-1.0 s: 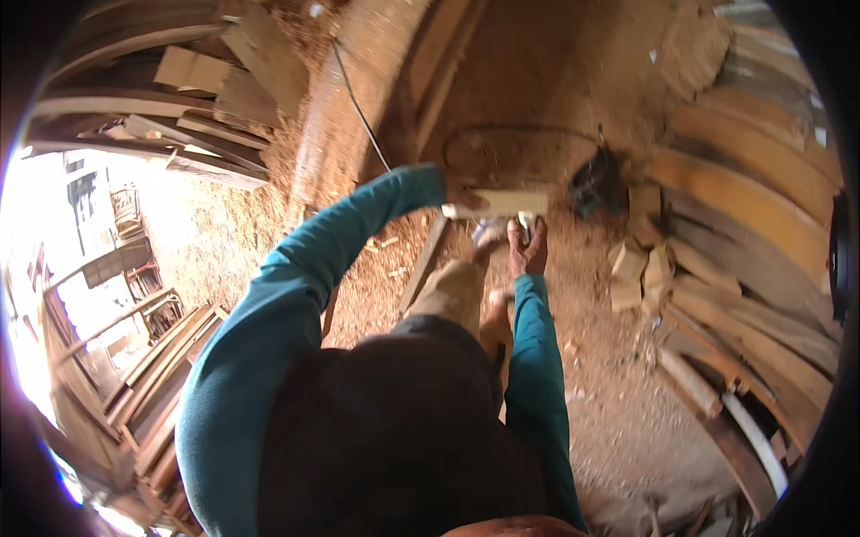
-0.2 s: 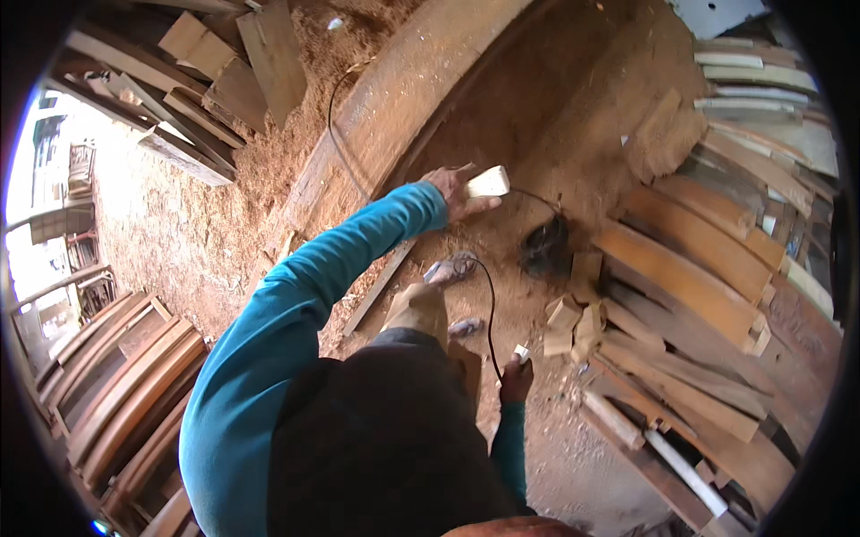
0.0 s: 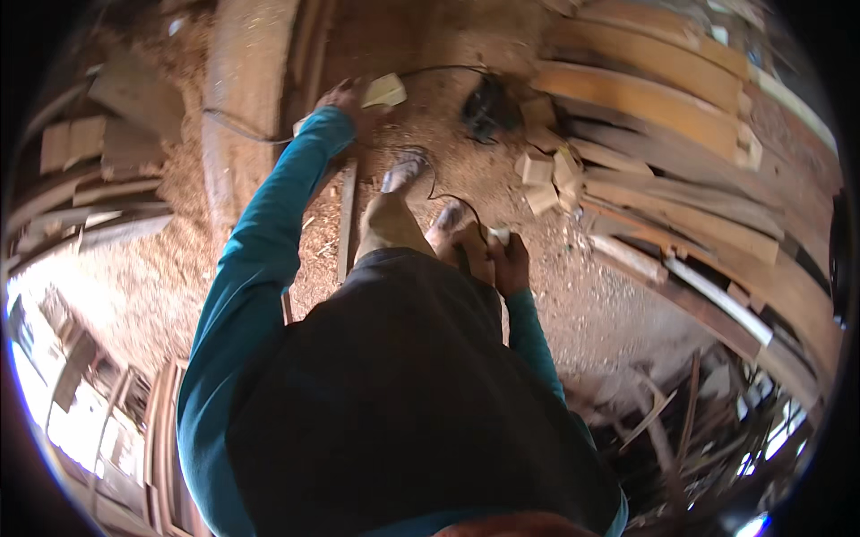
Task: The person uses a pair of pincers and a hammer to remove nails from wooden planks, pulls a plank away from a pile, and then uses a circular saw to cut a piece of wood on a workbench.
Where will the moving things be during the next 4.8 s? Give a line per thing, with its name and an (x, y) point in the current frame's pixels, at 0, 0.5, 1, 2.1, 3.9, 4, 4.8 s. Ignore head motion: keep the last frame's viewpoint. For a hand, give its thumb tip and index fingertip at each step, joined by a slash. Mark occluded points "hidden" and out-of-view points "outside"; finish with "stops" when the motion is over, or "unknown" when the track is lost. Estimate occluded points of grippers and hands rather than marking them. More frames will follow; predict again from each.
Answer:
circular saw: (488, 107) (488, 107) (488, 107) (539, 153) (437, 401) stops
cream power strip: (380, 93) (315, 119) stops
white plug with black cord: (500, 238) (465, 173) (332, 250) (336, 304) hidden hidden hidden
left hand: (388, 111)/(368, 77) (437, 230)/(435, 220) (395, 279)/(389, 284) (378, 336)/(367, 335) (421, 364)/(429, 353) (419, 351)/(426, 344) (428, 374)/(435, 373)
right hand: (494, 238)/(496, 243) (484, 174)/(467, 170) (464, 176)/(464, 172) (531, 184)/(529, 163) (453, 399)/(450, 379) (467, 403)/(464, 380) (462, 200)/(461, 172)

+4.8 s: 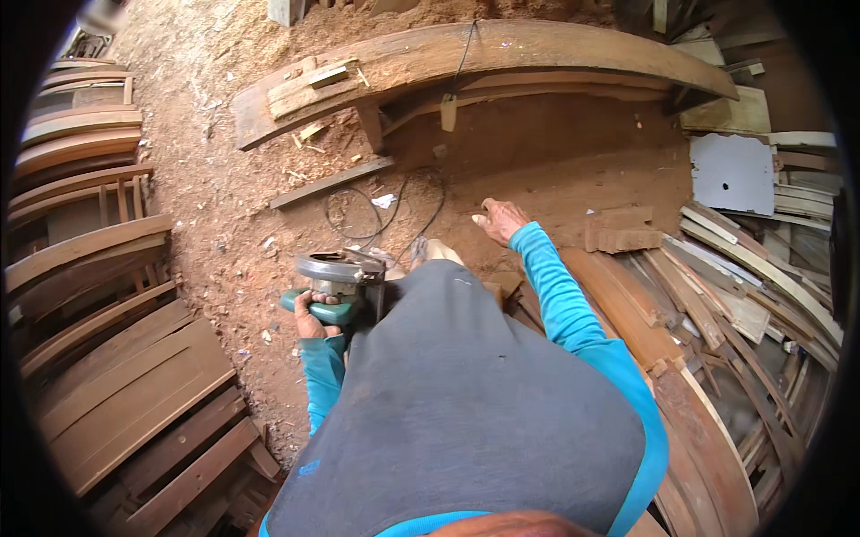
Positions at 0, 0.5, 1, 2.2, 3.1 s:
circular saw: (336, 285) (332, 249) (378, 193) (399, 174) (406, 189)
left hand: (306, 290)/(310, 296) (300, 272)/(306, 276) (339, 244)/(342, 245) (362, 227)/(365, 229) (366, 237)/(367, 239)
right hand: (475, 220)/(487, 212) (523, 100)/(530, 93) (523, 71)/(523, 55) (525, 55)/(525, 55) (527, 54)/(523, 53)

